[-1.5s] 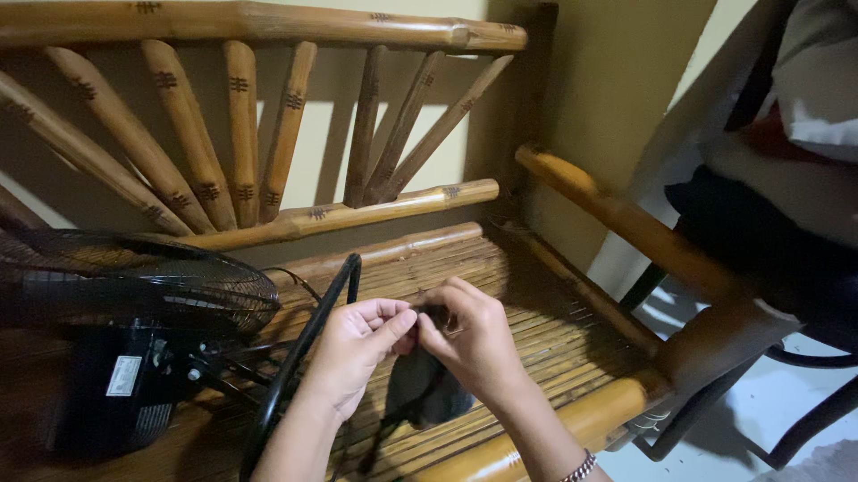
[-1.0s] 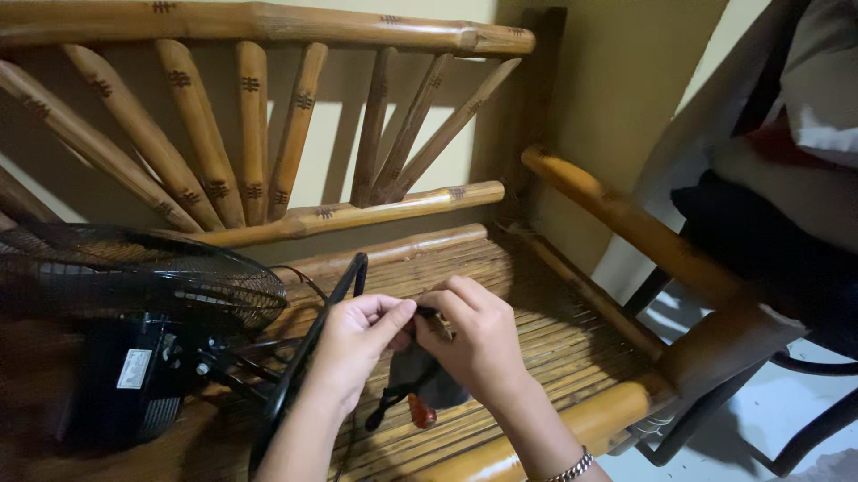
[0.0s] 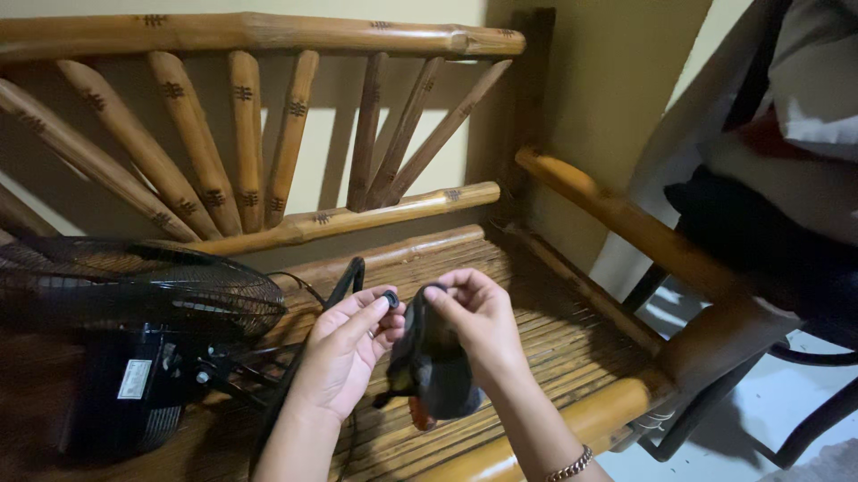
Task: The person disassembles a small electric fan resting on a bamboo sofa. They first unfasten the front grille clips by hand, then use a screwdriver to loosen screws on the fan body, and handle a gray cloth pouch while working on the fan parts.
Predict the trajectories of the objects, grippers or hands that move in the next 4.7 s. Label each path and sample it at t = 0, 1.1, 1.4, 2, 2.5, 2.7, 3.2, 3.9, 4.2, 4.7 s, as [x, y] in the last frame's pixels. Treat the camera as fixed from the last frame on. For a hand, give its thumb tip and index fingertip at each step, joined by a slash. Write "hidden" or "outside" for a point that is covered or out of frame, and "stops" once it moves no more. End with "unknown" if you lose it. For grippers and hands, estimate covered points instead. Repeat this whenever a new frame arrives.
gray and yellow-green cloth: [436, 359] [433, 354] [432, 361] [413, 375] [431, 338] [428, 367] [446, 393] [426, 388] [427, 384] [427, 379]
small round black cap: [390, 299] [404, 300] [398, 297] [395, 296] [400, 300] [400, 303] [412, 305] [399, 313] [405, 302] [402, 307]
left hand: [379, 303]/[389, 294] [393, 304]/[400, 297] [387, 299]/[397, 298] [393, 305]/[394, 296] [390, 300]/[402, 290] [389, 306]/[395, 302] [410, 318]/[409, 305] [389, 310]/[397, 314] [402, 312]/[405, 303] [393, 300]/[404, 295]
right hand: [432, 294]/[438, 289] [419, 301]/[423, 290] [411, 314]/[413, 291] [406, 314]/[406, 296] [420, 320]/[415, 292] [414, 321]/[411, 296] [417, 317]/[416, 312] [409, 328]/[404, 304] [417, 321]/[419, 307] [418, 323]/[420, 301]

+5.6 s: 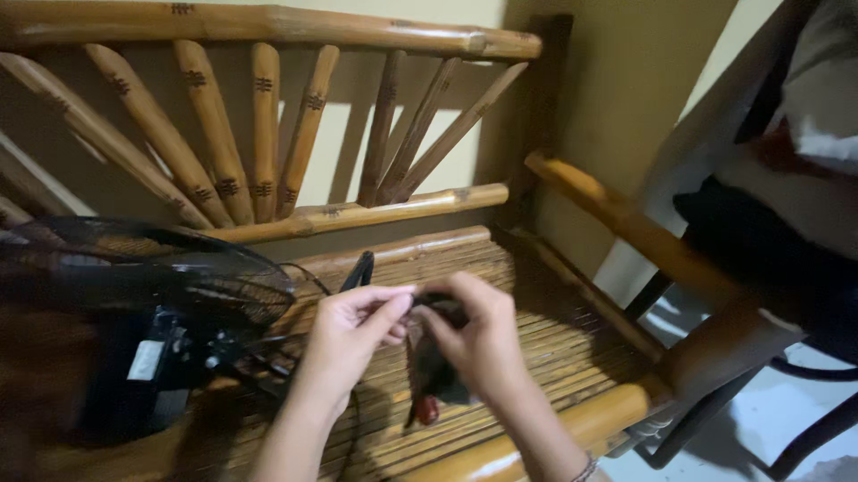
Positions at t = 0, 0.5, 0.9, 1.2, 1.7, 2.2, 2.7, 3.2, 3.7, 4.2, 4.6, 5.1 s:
gray and yellow-green cloth: [436, 357] [428, 381] [430, 376] [433, 377] [443, 397] [429, 354] [430, 368] [434, 369] [436, 363] [464, 385] [433, 366] [440, 399]
small round black cap: [408, 299] [406, 299] [411, 297] [407, 301] [416, 297] [401, 301] [398, 301] [382, 284] [395, 287] [422, 308] [407, 294] [408, 303]
left hand: [403, 304]/[413, 293] [401, 304]/[407, 291] [401, 299]/[409, 291] [405, 308]/[407, 293] [414, 309]/[412, 290] [390, 292]/[390, 288] [388, 294]/[390, 291] [372, 289]/[381, 270] [389, 294]/[398, 284] [424, 322]/[423, 304] [404, 299]/[409, 284] [403, 307]/[408, 297]
right hand: [423, 313]/[432, 298] [417, 312]/[420, 291] [417, 312]/[416, 289] [417, 310]/[421, 297] [428, 299]/[422, 310] [410, 314]/[421, 290] [407, 313]/[417, 295] [419, 303]/[428, 295] [422, 302]/[428, 287] [431, 315]/[437, 316] [426, 310]/[431, 296] [418, 316]/[414, 294]

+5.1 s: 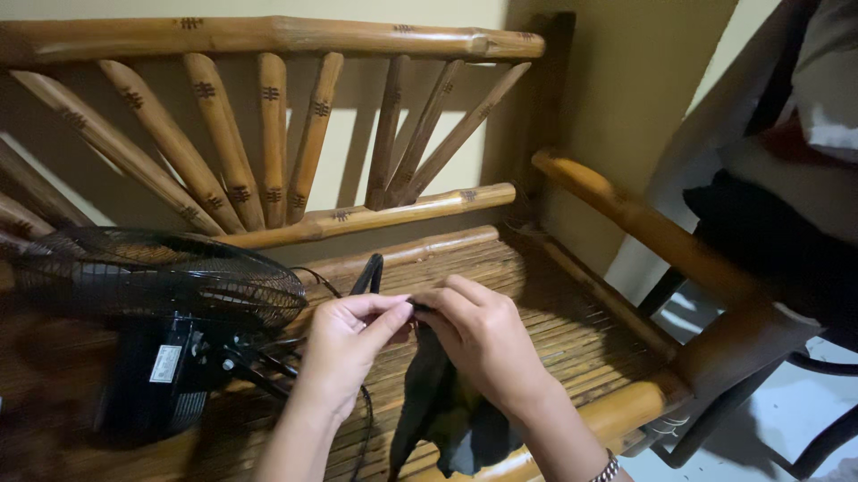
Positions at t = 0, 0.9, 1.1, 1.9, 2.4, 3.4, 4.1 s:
gray and yellow-green cloth: [445, 399] [439, 353] [438, 394] [444, 371] [425, 393] [430, 379] [430, 376]
left hand: [407, 308]/[412, 299] [401, 305]/[408, 305] [402, 300]/[410, 291] [405, 297]/[415, 296] [412, 301]/[416, 288] [386, 293]/[394, 281] [394, 304]/[403, 289]
right hand: [422, 317]/[418, 296] [422, 320]/[423, 303] [422, 304]/[426, 292] [425, 312]/[424, 293] [421, 299]/[428, 295] [418, 304]/[418, 293] [415, 303]/[414, 286]

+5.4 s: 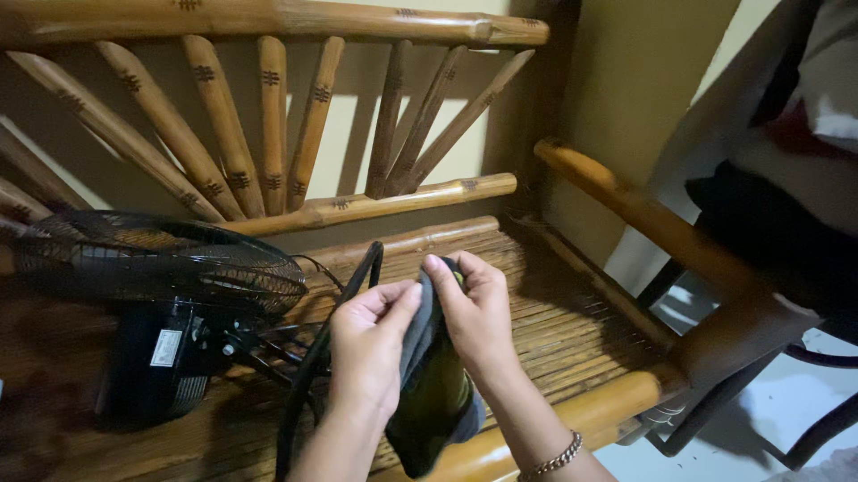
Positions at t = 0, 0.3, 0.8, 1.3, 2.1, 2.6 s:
gray and yellow-green cloth: [432, 368] [441, 362] [401, 325] [409, 354] [435, 370] [419, 399]
small round black cap: hidden [373, 270] [388, 274] hidden hidden [392, 279]
left hand: [412, 292]/[419, 286] [360, 274]/[373, 272] [373, 277]/[380, 275] [383, 270]/[401, 276] [409, 288]/[415, 290] [383, 283]/[390, 278]
right hand: [426, 263]/[426, 280] [432, 283]/[439, 272] [434, 280]/[422, 267] [402, 289]/[410, 273] [427, 270]/[443, 288] [421, 297]/[425, 258]

